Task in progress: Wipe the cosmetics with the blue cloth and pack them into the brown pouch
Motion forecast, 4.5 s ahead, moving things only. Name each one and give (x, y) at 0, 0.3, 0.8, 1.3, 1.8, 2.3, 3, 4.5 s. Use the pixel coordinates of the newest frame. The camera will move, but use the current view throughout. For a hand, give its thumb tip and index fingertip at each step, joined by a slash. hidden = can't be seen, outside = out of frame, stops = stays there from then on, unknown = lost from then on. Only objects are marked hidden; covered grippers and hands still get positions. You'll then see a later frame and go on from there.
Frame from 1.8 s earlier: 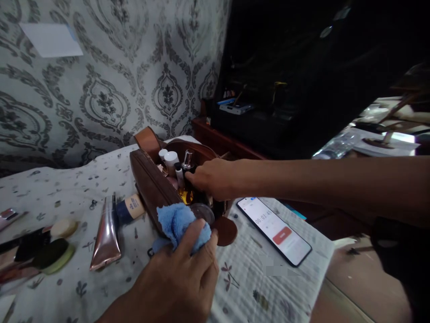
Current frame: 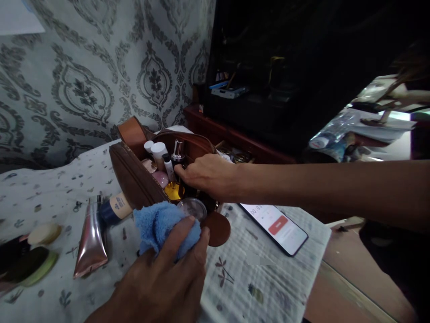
blue cloth: (163, 226) (164, 226) (164, 224) (163, 223) (156, 233) (122, 313) outside outside
brown leather pouch: (165, 179) (165, 179) (166, 179) (169, 181) (169, 187) (172, 195) stops
left hand: (187, 264)/(205, 248) (188, 264)/(203, 252) (192, 264)/(200, 252) (186, 272)/(197, 253) (189, 291)/(196, 271) (107, 311)/(124, 280) outside/(34, 301) outside
right hand: (204, 185)/(178, 171) (200, 181)/(179, 172) (196, 186)/(183, 184) (222, 217)/(229, 229) (210, 205)/(221, 223) outside outside outside

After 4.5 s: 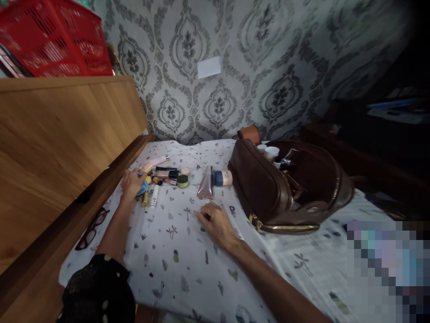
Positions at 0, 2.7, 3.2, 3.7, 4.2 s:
blue cloth: (142, 188) hidden (201, 212) (206, 206) (194, 203)
beige makeup tube with silver cap: hidden hidden (202, 198) (206, 197) (191, 191)
right hand: (196, 211)/(207, 222) (194, 213)/(198, 197) (204, 205)/(209, 211) (205, 212)/(205, 213) (200, 224)/(204, 225)

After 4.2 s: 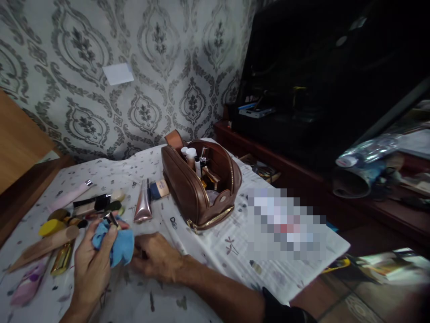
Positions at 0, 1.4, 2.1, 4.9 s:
blue cloth: (117, 242) (134, 251) (120, 238) (123, 243)
beige makeup tube with silver cap: (116, 224) (146, 215) (132, 227) (149, 214)
left hand: (115, 223)/(118, 219) (132, 223)/(133, 222) (115, 219)/(119, 213) (124, 219)/(123, 217)
right hand: (134, 262)/(139, 261) (141, 220)/(140, 223) (133, 231)/(134, 232) (150, 206)/(152, 214)

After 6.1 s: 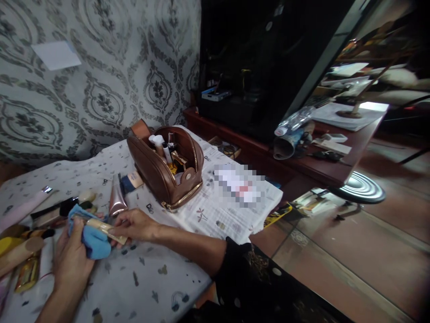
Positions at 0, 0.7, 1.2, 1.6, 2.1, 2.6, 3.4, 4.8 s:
blue cloth: hidden (102, 247) (107, 252) (113, 246) (110, 249) (110, 244) (112, 242) (90, 245)
beige makeup tube with silver cap: (105, 230) (108, 222) (116, 223) (123, 217) (120, 216) (117, 211) (118, 213) (105, 218)
right hand: (97, 231)/(115, 232) (105, 215)/(112, 216) (102, 217)/(117, 213) (102, 220)/(122, 212) (106, 210)/(111, 212) (106, 213)/(110, 213) (106, 212)/(114, 214) (109, 213)/(117, 209)

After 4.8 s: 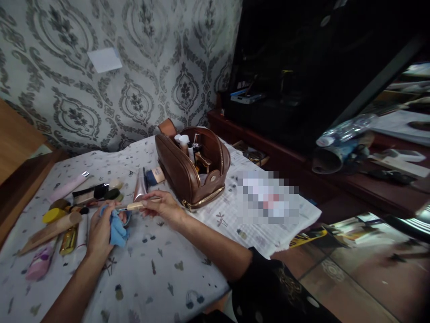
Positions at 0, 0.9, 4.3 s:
blue cloth: (118, 228) (133, 218) (174, 186)
beige makeup tube with silver cap: (133, 206) (162, 179) hidden
left hand: (118, 201)/(118, 205) (137, 194)/(134, 190) (180, 197)/(197, 177)
right hand: (137, 202)/(143, 200) (163, 174)/(166, 170) (203, 163)/(204, 168)

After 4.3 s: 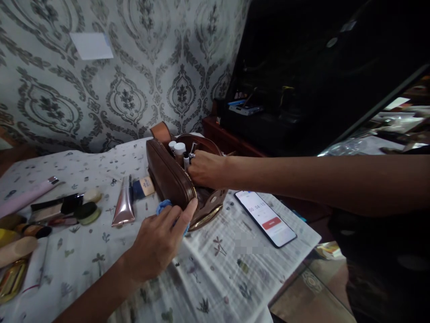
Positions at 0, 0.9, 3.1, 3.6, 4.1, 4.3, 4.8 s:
blue cloth: (165, 209) (166, 208) (164, 212) (143, 228) (24, 243) (26, 238) (31, 234)
left hand: (172, 223)/(195, 200) (173, 222)/(195, 201) (182, 223)/(195, 202) (159, 241)/(172, 217) (28, 213)/(40, 207) (47, 217)/(48, 210) (54, 216)/(52, 207)
right hand: (201, 177)/(201, 184) (199, 179)/(194, 183) (216, 194)/(214, 195) (209, 200)/(214, 205) (210, 210)/(204, 198) (204, 217)/(195, 205) (108, 284)/(100, 288)

